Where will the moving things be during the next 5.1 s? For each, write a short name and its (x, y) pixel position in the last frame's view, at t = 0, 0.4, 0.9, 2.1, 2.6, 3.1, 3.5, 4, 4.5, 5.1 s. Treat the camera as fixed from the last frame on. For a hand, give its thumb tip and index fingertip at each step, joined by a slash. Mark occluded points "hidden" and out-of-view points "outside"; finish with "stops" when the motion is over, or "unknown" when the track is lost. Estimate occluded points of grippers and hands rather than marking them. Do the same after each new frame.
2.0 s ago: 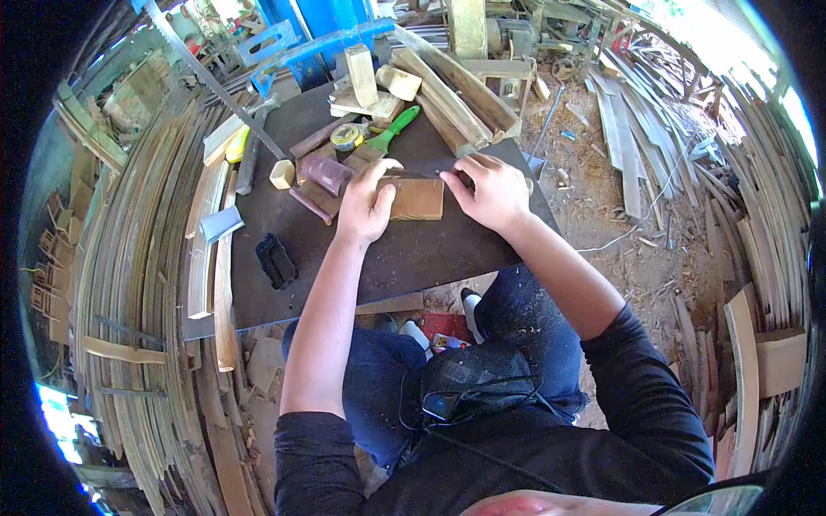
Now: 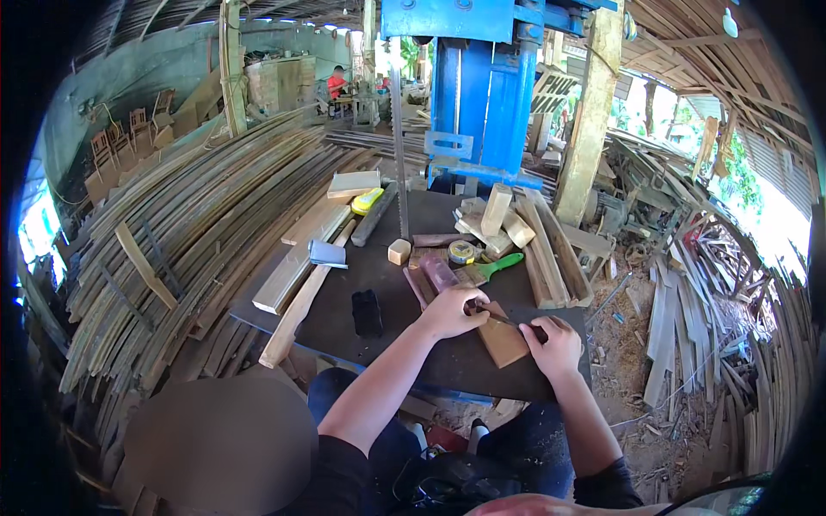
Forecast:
flat reddish-brown wooden block: (499, 335) (488, 338) (482, 333) (498, 332) (498, 332) (498, 332) (498, 332) (500, 334) (494, 344) (485, 355)
wooden-handled chisel: (529, 330) (519, 332) (516, 335) (524, 335) (518, 338) (511, 340) (505, 343) (507, 342) (490, 344) (478, 344)
left hand: (486, 317)/(486, 302) (481, 321)/(485, 306) (475, 336)/(480, 317) (478, 310)/(483, 307) (475, 312)/(485, 311) (476, 336)/(488, 318) (470, 339)/(485, 320) (471, 346)/(479, 323) (451, 364)/(458, 326) (447, 367)/(446, 339)
right hand: (523, 327)/(535, 328) (495, 353)/(515, 337) (513, 341)/(520, 335) (524, 337)/(528, 337) (519, 339)/(522, 340) (511, 343)/(516, 341) (506, 344)/(510, 341) (486, 348)/(501, 344) (475, 359)/(483, 352) (459, 380)/(475, 335)

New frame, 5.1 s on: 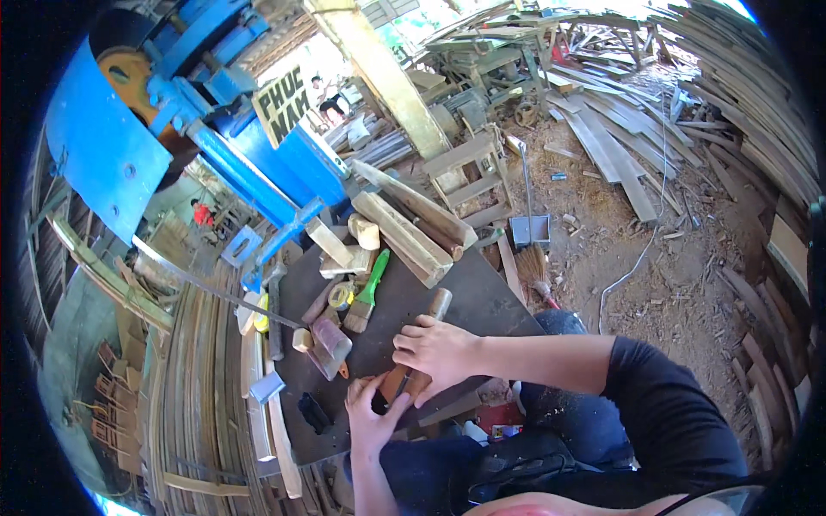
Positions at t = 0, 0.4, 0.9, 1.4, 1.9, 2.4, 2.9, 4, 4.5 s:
flat reddish-brown wooden block: (405, 383) (405, 390) (407, 389) (405, 390) (403, 393) (410, 385) (414, 380) (417, 366) (404, 382)
wooden-handled chisel: (412, 362) (408, 369) (412, 370) (419, 373) (418, 375) (420, 362) (421, 359) (422, 358) (438, 364)
left hand: (405, 401)/(384, 381) (401, 413)/(373, 385) (399, 402)/(371, 377) (400, 402)/(371, 378) (398, 401)/(368, 377) (392, 388)/(372, 384) (403, 388)/(372, 380) (431, 381)/(402, 335) (405, 392)/(378, 361)
right hand: (420, 405)/(400, 359) (433, 397)/(405, 354) (434, 401)/(408, 360) (434, 401)/(409, 365) (432, 402)/(414, 368) (431, 376)/(427, 345) (435, 366)/(435, 341) (439, 361)/(426, 345) (460, 370)/(430, 349)

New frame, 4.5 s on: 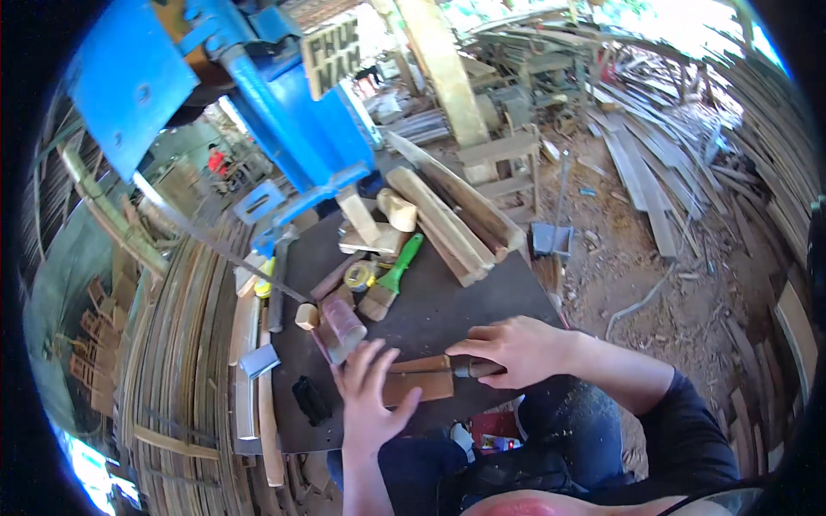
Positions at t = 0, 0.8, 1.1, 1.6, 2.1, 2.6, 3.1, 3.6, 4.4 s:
flat reddish-brown wooden block: (418, 381) (426, 379) (426, 375) (415, 384) (403, 388) (437, 398) (470, 406) (464, 391) (465, 393)
wooden-handled chisel: (463, 369) (458, 357) (457, 352) (454, 354) (443, 357) (485, 374) (515, 384) (510, 364) (514, 361)
left hand: (419, 392)/(396, 355) (441, 395)/(401, 371) (441, 396)/(402, 369) (431, 399)/(394, 370) (422, 401)/(385, 372) (452, 422)/(412, 393) (485, 429)/(443, 402) (480, 411)/(439, 386) (481, 416)/(449, 387)
right hand: (484, 379)/(458, 353) (453, 368)/(446, 349) (439, 368)/(442, 351) (423, 376)/(439, 360) (424, 379)/(432, 360) (477, 393)/(482, 376) (527, 396)/(511, 377) (515, 374)/(506, 359) (522, 370)/(515, 356)

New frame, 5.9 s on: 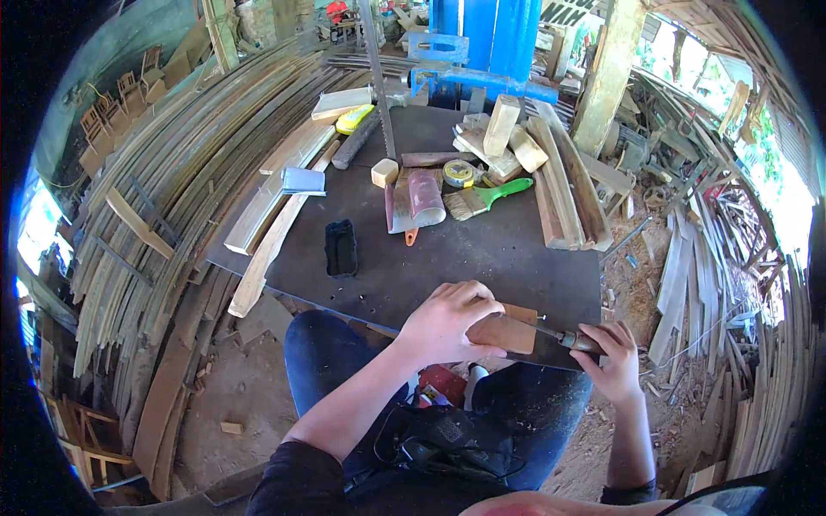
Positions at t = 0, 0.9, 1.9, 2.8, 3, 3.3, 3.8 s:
flat reddish-brown wooden block: (501, 328) (494, 311) stops
wooden-handled chisel: (568, 339) (519, 340) (533, 319) (529, 312) stops
left hand: (499, 355)/(496, 310) (485, 361)/(468, 282) (486, 331)/(494, 284) (493, 337)/(488, 282) (497, 338)/(488, 286) (490, 335)/(481, 289) (499, 338)/(490, 288)
right hand: (573, 356)/(583, 329) (524, 372)/(539, 345) (496, 346)/(522, 296) (501, 357)/(513, 278) (498, 358)/(516, 287) (497, 347)/(516, 296) (503, 346)/(522, 296)

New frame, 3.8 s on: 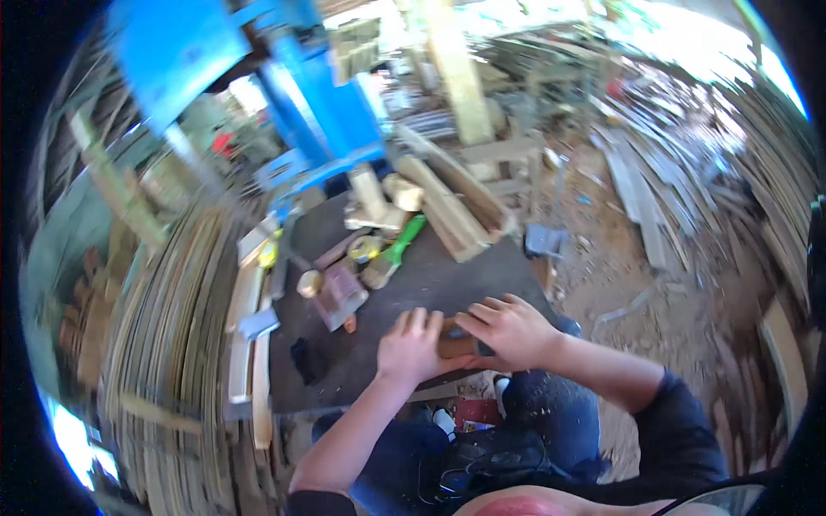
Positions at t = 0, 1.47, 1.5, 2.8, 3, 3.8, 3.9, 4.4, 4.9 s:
flat reddish-brown wooden block: (452, 341) (438, 347) (438, 347) (440, 346) (435, 340) (433, 345) (431, 347) (430, 347) (423, 343)
wooden-handled chisel: (474, 330) (464, 330) (464, 328) (467, 327) (467, 329) (474, 343) (473, 344) (461, 350) (475, 331)
left hand: (471, 358)/(438, 324) (418, 368)/(406, 356) (420, 370)/(407, 358) (419, 364)/(405, 346) (412, 352)/(395, 340) (502, 387)/(427, 344) (498, 383)/(420, 344) (475, 378)/(399, 340) (446, 375)/(389, 324)
right hand: (473, 364)/(461, 317) (469, 357)/(464, 314) (470, 358)/(466, 315) (476, 359)/(476, 313) (481, 356)/(480, 317) (497, 368)/(492, 340) (496, 369)/(491, 342) (483, 374)/(480, 346) (505, 339)/(483, 320)

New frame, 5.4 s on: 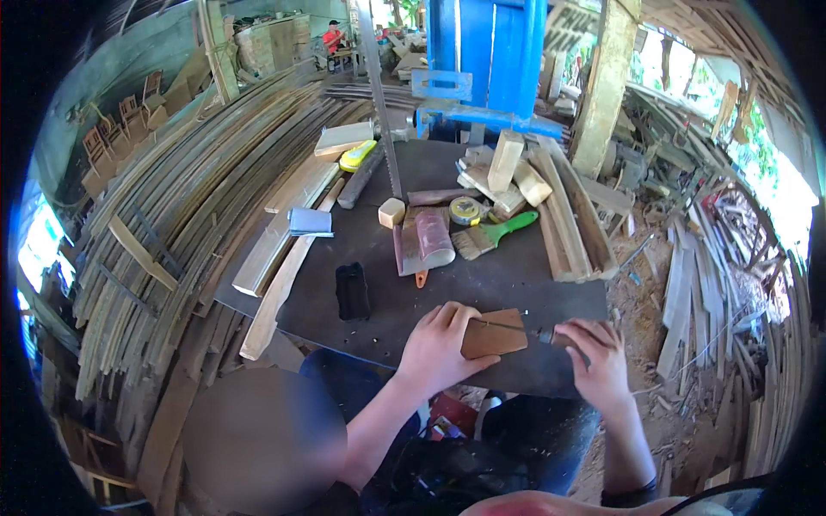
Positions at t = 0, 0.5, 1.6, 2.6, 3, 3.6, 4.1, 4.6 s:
flat reddish-brown wooden block: (490, 334) (480, 347) (478, 348) (477, 347) (479, 346) (477, 343) (482, 344) (499, 350)
wooden-handled chisel: (546, 337) (532, 345) (518, 339) (518, 337) (518, 336) (517, 331) (533, 340) (518, 367)
left hand: (493, 361)/(475, 318) (475, 376)/(458, 332) (478, 375)/(462, 331) (472, 371)/(458, 331) (478, 373)/(461, 332) (478, 366)/(462, 326) (485, 365)/(470, 323) (508, 418)/(495, 360)
right hand: (572, 352)/(561, 330) (549, 360)/(542, 332) (492, 377)/(510, 332) (482, 359)/(511, 335) (486, 353)/(517, 332) (489, 346)/(512, 326) (543, 357)/(554, 330) (534, 402)/(544, 379)

